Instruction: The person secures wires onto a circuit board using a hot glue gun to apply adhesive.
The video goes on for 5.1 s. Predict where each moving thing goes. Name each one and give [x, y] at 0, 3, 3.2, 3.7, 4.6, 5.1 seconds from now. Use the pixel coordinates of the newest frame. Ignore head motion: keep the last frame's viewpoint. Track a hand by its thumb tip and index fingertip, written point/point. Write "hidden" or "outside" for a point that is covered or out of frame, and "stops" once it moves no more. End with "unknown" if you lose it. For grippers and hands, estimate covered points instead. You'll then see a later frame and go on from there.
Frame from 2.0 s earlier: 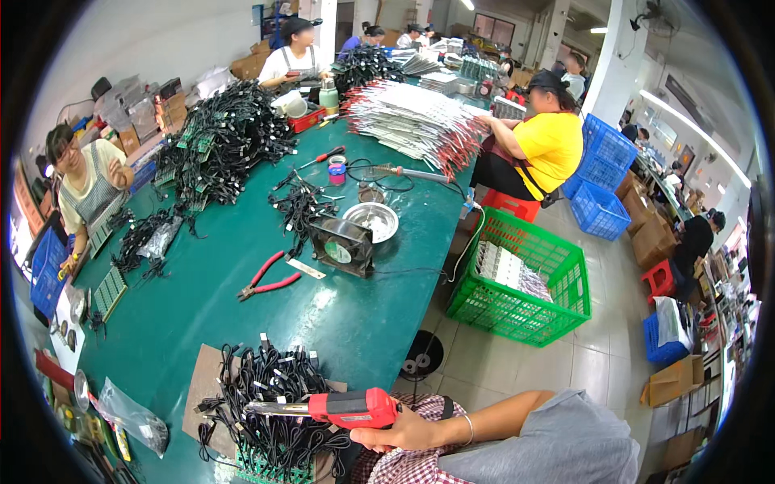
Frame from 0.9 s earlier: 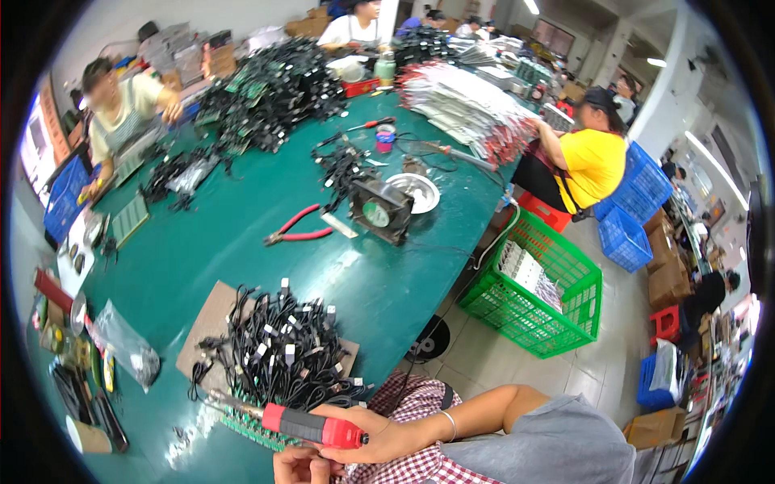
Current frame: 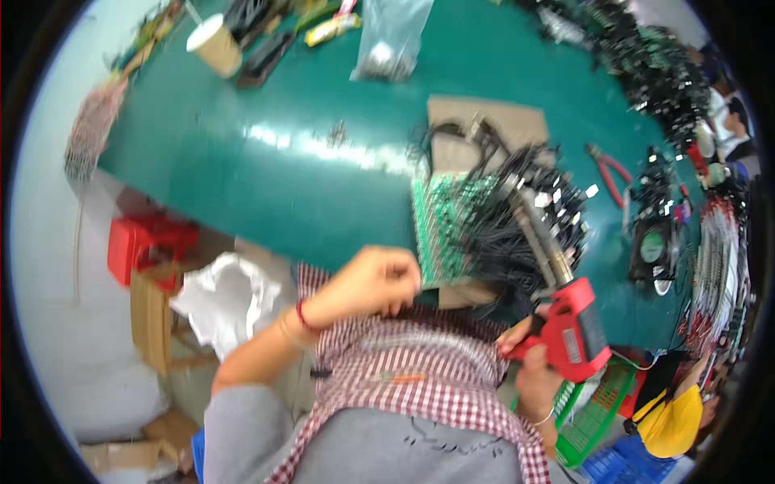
red soldering gun: [572, 324] [535, 353] [544, 351] [569, 357] [551, 301] [541, 295]
left hand: [416, 286]/[416, 291] [417, 268]/[412, 275] [417, 268]/[410, 277] [337, 137]/[330, 138] [338, 150]/[338, 140] [377, 198]/[377, 193]
right hand: [537, 346]/[540, 303] [506, 373]/[499, 367] [519, 374]/[518, 342] [544, 374]/[539, 343] [533, 318]/[524, 313] [511, 321]/[507, 309]

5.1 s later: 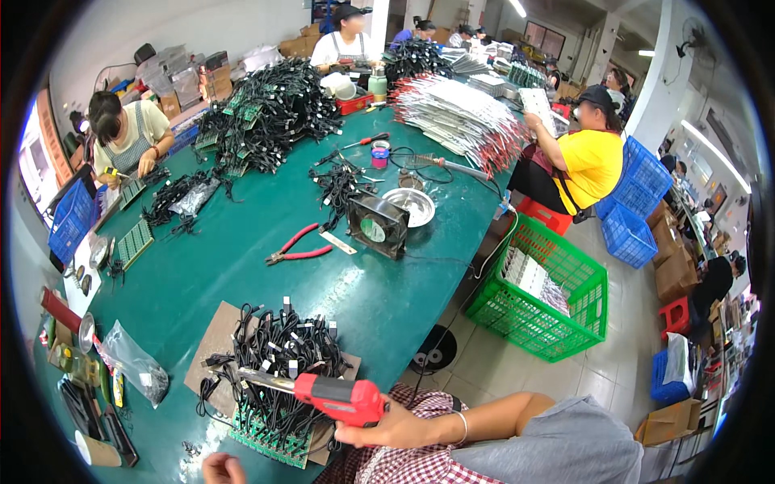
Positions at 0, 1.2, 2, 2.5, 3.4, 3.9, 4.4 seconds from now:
red soldering gun: [337, 398] [316, 461] [374, 276] [505, 219] [404, 406] stops
left hand: [231, 462]/[230, 458] [335, 482]/[336, 481] [324, 482]/outside [311, 472]/[316, 474] unknown
right hand: [339, 436]/[337, 428] [343, 479]/[312, 453] [374, 332]/[373, 319] [517, 215]/[486, 174] [414, 435]/[397, 422] [407, 441]/[402, 428] [410, 442]/[406, 429]

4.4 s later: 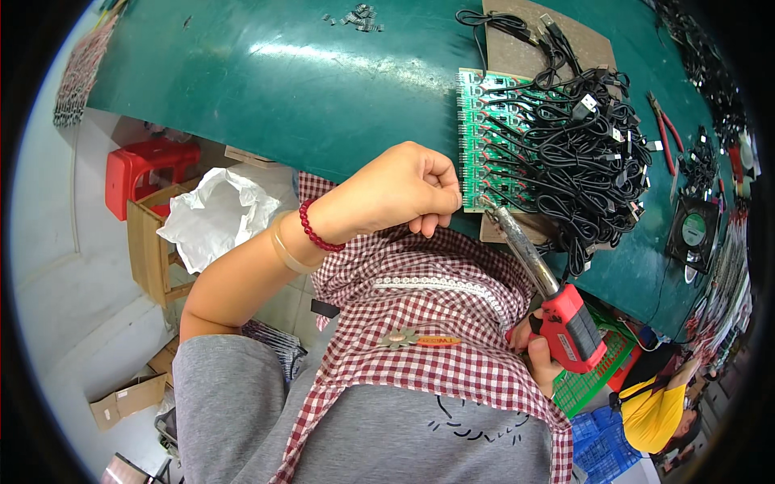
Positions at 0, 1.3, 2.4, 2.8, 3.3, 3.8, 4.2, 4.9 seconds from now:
red soldering gun: [570, 327] [567, 326] [674, 392] [689, 328] hidden [642, 41] [640, 43] [684, 83]
left hand: [456, 202]/[450, 207] [460, 201]/[452, 207] [430, 199]/[422, 208] [427, 123]/[424, 107] [487, 87]/[484, 87] [493, 79]/[496, 84] [493, 79]/[493, 84] [491, 111]/[493, 85]
right hand: [531, 342]/[529, 318] [528, 344]/[526, 324] [671, 376]/[677, 366] [686, 310]/[680, 314] [745, 303]/[746, 265] [636, 50]/[608, 36] [635, 54]/[611, 42] [691, 97]/[673, 77]

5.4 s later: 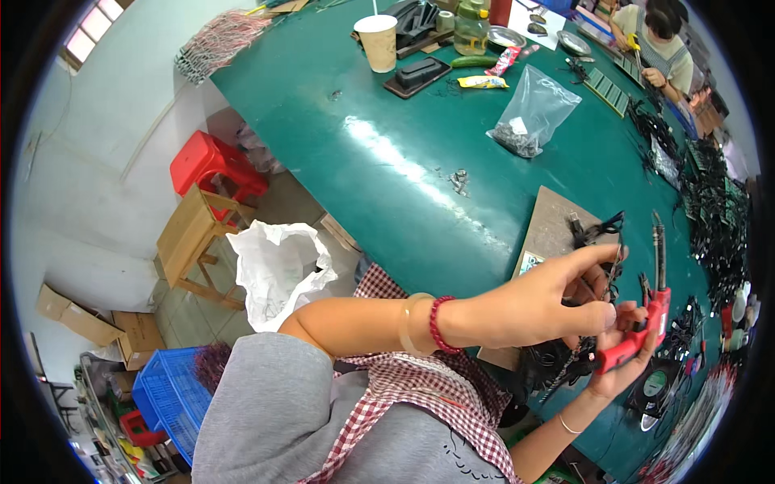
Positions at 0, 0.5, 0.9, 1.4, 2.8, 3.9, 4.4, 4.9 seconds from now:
red soldering gun: [655, 317] [642, 324] [667, 373] [656, 342] [649, 317] [668, 402] [661, 428] [580, 372]
green circuit board with black USB cables: [593, 317] [304, 44] [296, 81] stops
green circuit board with black USB cables: [530, 265] [530, 265] [530, 265] [555, 298] [524, 308] [521, 302] stops
left hand: [609, 318]/[613, 259] [303, 18]/[324, 30] [435, 167]/[437, 164] [518, 291]/[512, 261] [503, 304]/[504, 270] [472, 194]/[470, 188] [478, 206]/[477, 205] [519, 365]/[522, 357]
right hand: [654, 334]/[649, 313] [635, 339]/[630, 320] [659, 382]/[657, 362] [652, 354]/[644, 337] [650, 328]/[640, 312] [655, 416]/[657, 397] [638, 437]/[644, 414] [522, 375]/[552, 353]

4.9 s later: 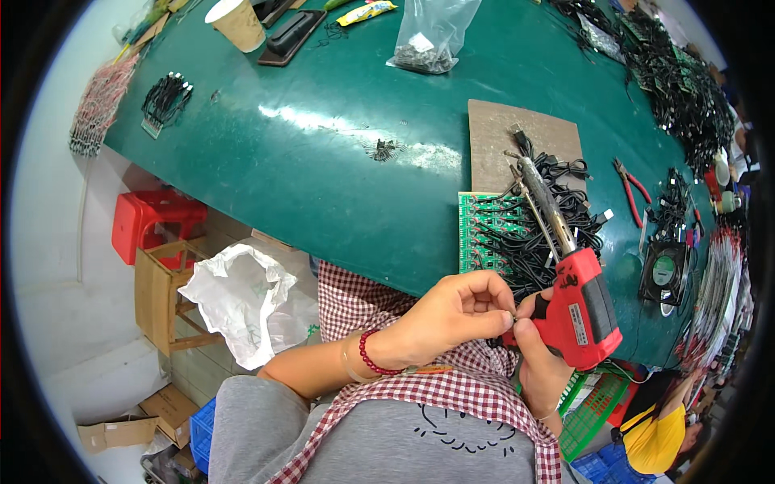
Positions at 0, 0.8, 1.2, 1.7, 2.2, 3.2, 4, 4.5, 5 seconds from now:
red soldering gun: [581, 305] [491, 300] [595, 295] [581, 285] [569, 292] [562, 295] [564, 290] [556, 301] [557, 303]
left hand: [509, 321]/[509, 310] [456, 325]/[455, 319] [466, 247]/[456, 250] [451, 202]/[448, 210] stops
right hand: [516, 327]/[543, 291] [477, 339]/[505, 288] [557, 320]/[551, 295] [556, 307]/[550, 292] [539, 314]/[540, 299] [528, 315]/[527, 310] [533, 309]/[531, 302] [526, 317]/[518, 336] [525, 321]/[527, 308]

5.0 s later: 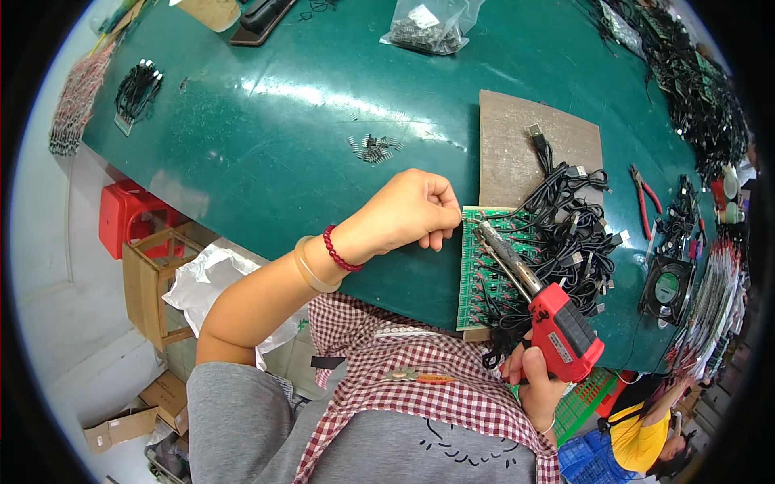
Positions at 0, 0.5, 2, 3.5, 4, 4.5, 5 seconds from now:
red soldering gun: [562, 329] [600, 338] [581, 327] [561, 328] [559, 337] [564, 329] [561, 330]
left hand: [458, 218]/[455, 222] [431, 145]/[425, 123] [485, 321]/[482, 318] [455, 227]/[451, 232] unknown
right hand: [528, 348]/[530, 329] [570, 356]/[567, 329] [518, 349]/[539, 315] [527, 346]/[530, 332] [525, 352]/[521, 361] [528, 346]/[532, 327] [527, 347]/[532, 330]

